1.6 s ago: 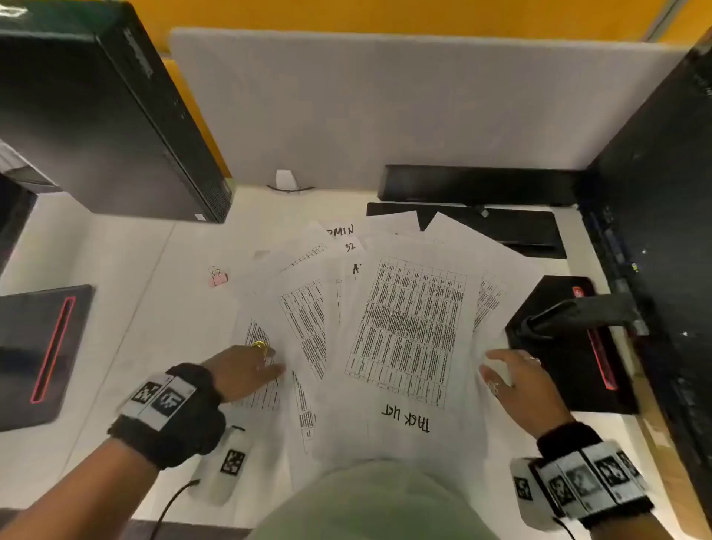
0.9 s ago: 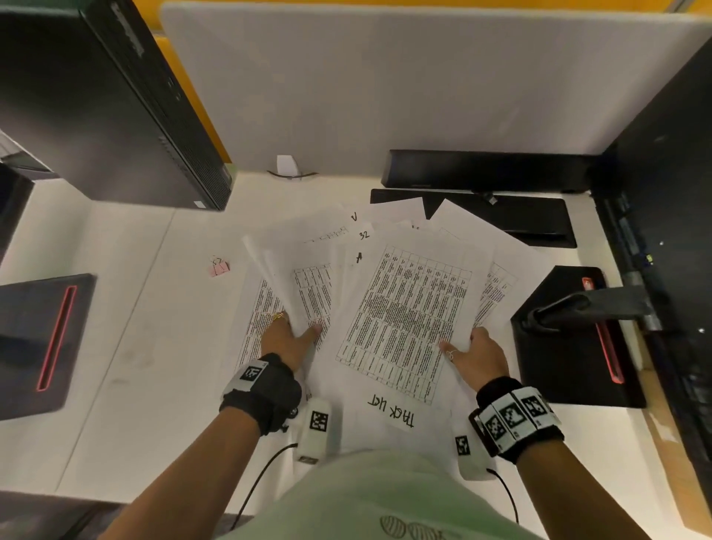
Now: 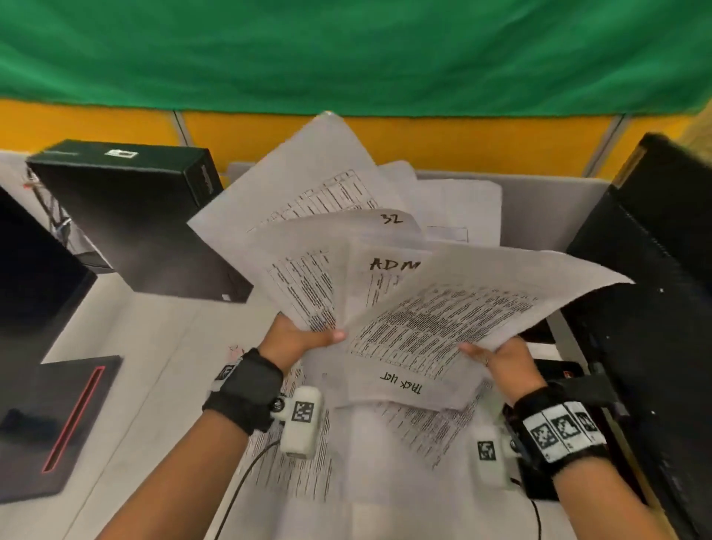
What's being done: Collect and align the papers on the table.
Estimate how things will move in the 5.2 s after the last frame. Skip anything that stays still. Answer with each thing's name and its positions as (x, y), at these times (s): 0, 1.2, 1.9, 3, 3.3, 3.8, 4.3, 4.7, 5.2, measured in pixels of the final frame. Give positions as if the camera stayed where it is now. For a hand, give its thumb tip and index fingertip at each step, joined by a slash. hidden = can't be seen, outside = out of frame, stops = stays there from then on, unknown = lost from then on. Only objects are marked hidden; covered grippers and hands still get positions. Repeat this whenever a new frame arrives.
stack of printed papers: (406, 301) (425, 293) (433, 320) (428, 340) (473, 346) (481, 433) (461, 415) (434, 398) (453, 270)
left hand: (347, 338)/(335, 308) (389, 287)/(329, 237) (417, 296)/(430, 263) (378, 317)/(374, 314) (352, 338)/(349, 327) (380, 399)/(336, 356) (306, 422)/(270, 402) (300, 400)/(283, 395) (327, 305)/(339, 308)
right hand: (460, 346)/(462, 336) (467, 312)/(475, 267) (443, 305)/(452, 287) (452, 358)/(459, 338) (504, 365)/(511, 350) (514, 443)/(523, 441) (491, 429)/(498, 420) (461, 408)/(462, 388) (486, 295)/(489, 278)

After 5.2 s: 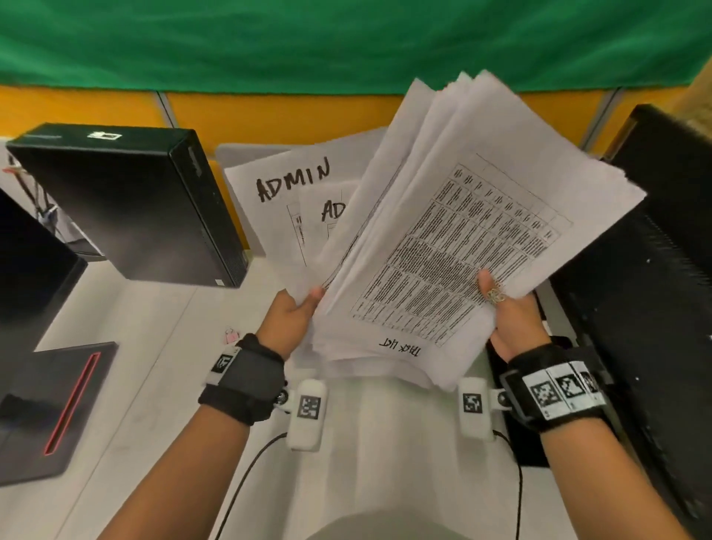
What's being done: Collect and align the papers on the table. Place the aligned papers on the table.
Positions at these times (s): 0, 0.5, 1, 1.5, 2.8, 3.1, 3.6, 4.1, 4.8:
stack of printed papers: (445, 245) (404, 306) (402, 307) (404, 307) (404, 310) (396, 318) (404, 295) (392, 287) (362, 303)
left hand: (319, 282)/(331, 286) (369, 323)/(356, 285) (362, 279)/(320, 255) (328, 242)/(312, 231) (333, 302)/(335, 292) (329, 298)/(330, 291) (340, 286)/(333, 270) (339, 269)/(260, 245) (264, 263)/(262, 251)
right hand: (477, 268)/(481, 252) (429, 319)/(436, 287) (430, 314)/(438, 284) (439, 301)/(453, 270) (515, 240)/(488, 245) (487, 248)/(492, 233) (440, 295)/(457, 263) (435, 280)/(441, 261) (460, 309)/(464, 294)

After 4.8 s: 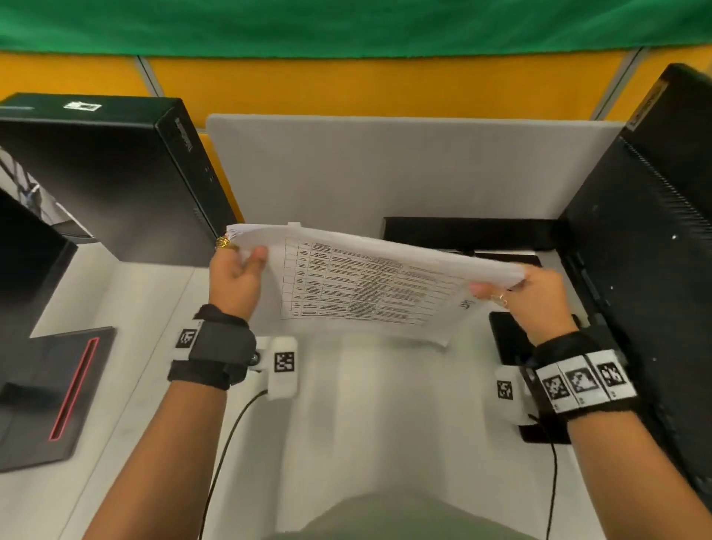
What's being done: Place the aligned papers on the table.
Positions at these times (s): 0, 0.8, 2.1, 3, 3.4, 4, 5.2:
stack of printed papers: (367, 286) (372, 321) (393, 329) (395, 307) (402, 298) (395, 298) (390, 290)
left hand: (262, 245)/(260, 232) (262, 277)/(274, 276) (407, 344)/(410, 268) (331, 290)/(320, 271) (330, 273)/(326, 256) (314, 268)/(321, 256) (271, 199)/(299, 225)
right hand: (470, 291)/(474, 275) (440, 336)/(448, 325) (478, 336)/(474, 330) (437, 305)/(444, 285) (445, 300)/(457, 259) (458, 271)/(455, 252) (520, 201)/(511, 211)

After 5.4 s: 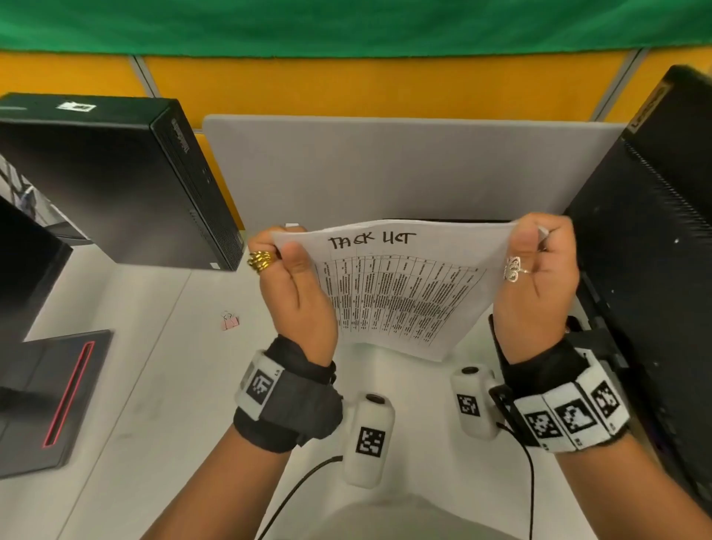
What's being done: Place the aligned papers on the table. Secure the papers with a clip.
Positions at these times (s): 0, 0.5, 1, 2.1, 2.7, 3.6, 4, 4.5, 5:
stack of printed papers: (395, 289) (405, 323) (405, 303) (406, 303) (407, 312) (355, 374) (308, 439) (285, 443) (287, 444)
left hand: (284, 235)/(304, 242) (309, 269)/(317, 267) (333, 263)/(326, 257) (334, 270)/(337, 254) (331, 283)/(330, 268) (281, 303)/(291, 297) (235, 381)/(236, 376) (218, 388)/(213, 399) (221, 385)/(220, 376)
right hand: (524, 223)/(515, 232) (495, 294)/(520, 247) (448, 282)/(459, 258) (456, 300)/(468, 268) (454, 316)/(466, 282) (385, 327)/(388, 313) (334, 367)/(363, 337) (231, 316)/(235, 309) (226, 323)/(229, 318)

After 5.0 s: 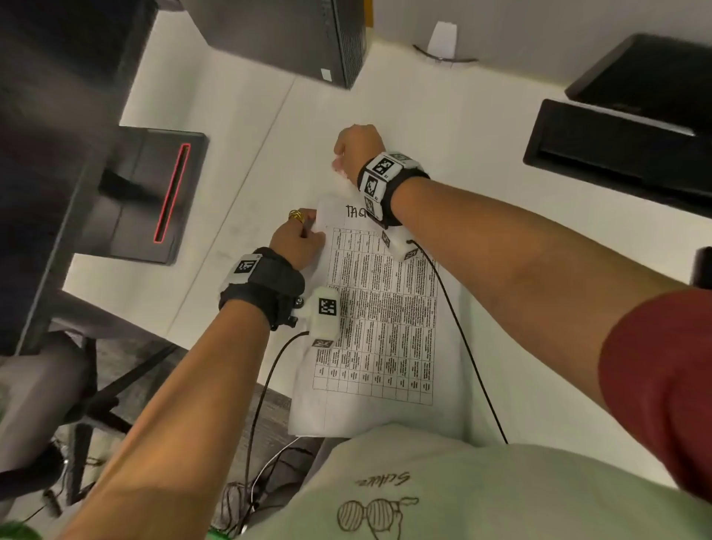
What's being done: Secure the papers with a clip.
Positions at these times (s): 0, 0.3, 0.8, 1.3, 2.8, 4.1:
stack of printed papers: (378, 312) (380, 313) (382, 322) (382, 324) (382, 313) (432, 231)
pink binder clip: (339, 169) (364, 170) (347, 231) (337, 239) (340, 197) (419, 109)
left hand: (321, 232)/(319, 220) (319, 231)/(320, 213) (319, 229)/(333, 227) (326, 229)/(329, 232) (326, 221)/(327, 218) (400, 134)/(394, 115)
right hand: (334, 158)/(336, 153) (367, 158)/(371, 154) (348, 233)/(346, 201) (326, 234)/(340, 227) (336, 189)/(339, 182) (501, 143)/(504, 128)

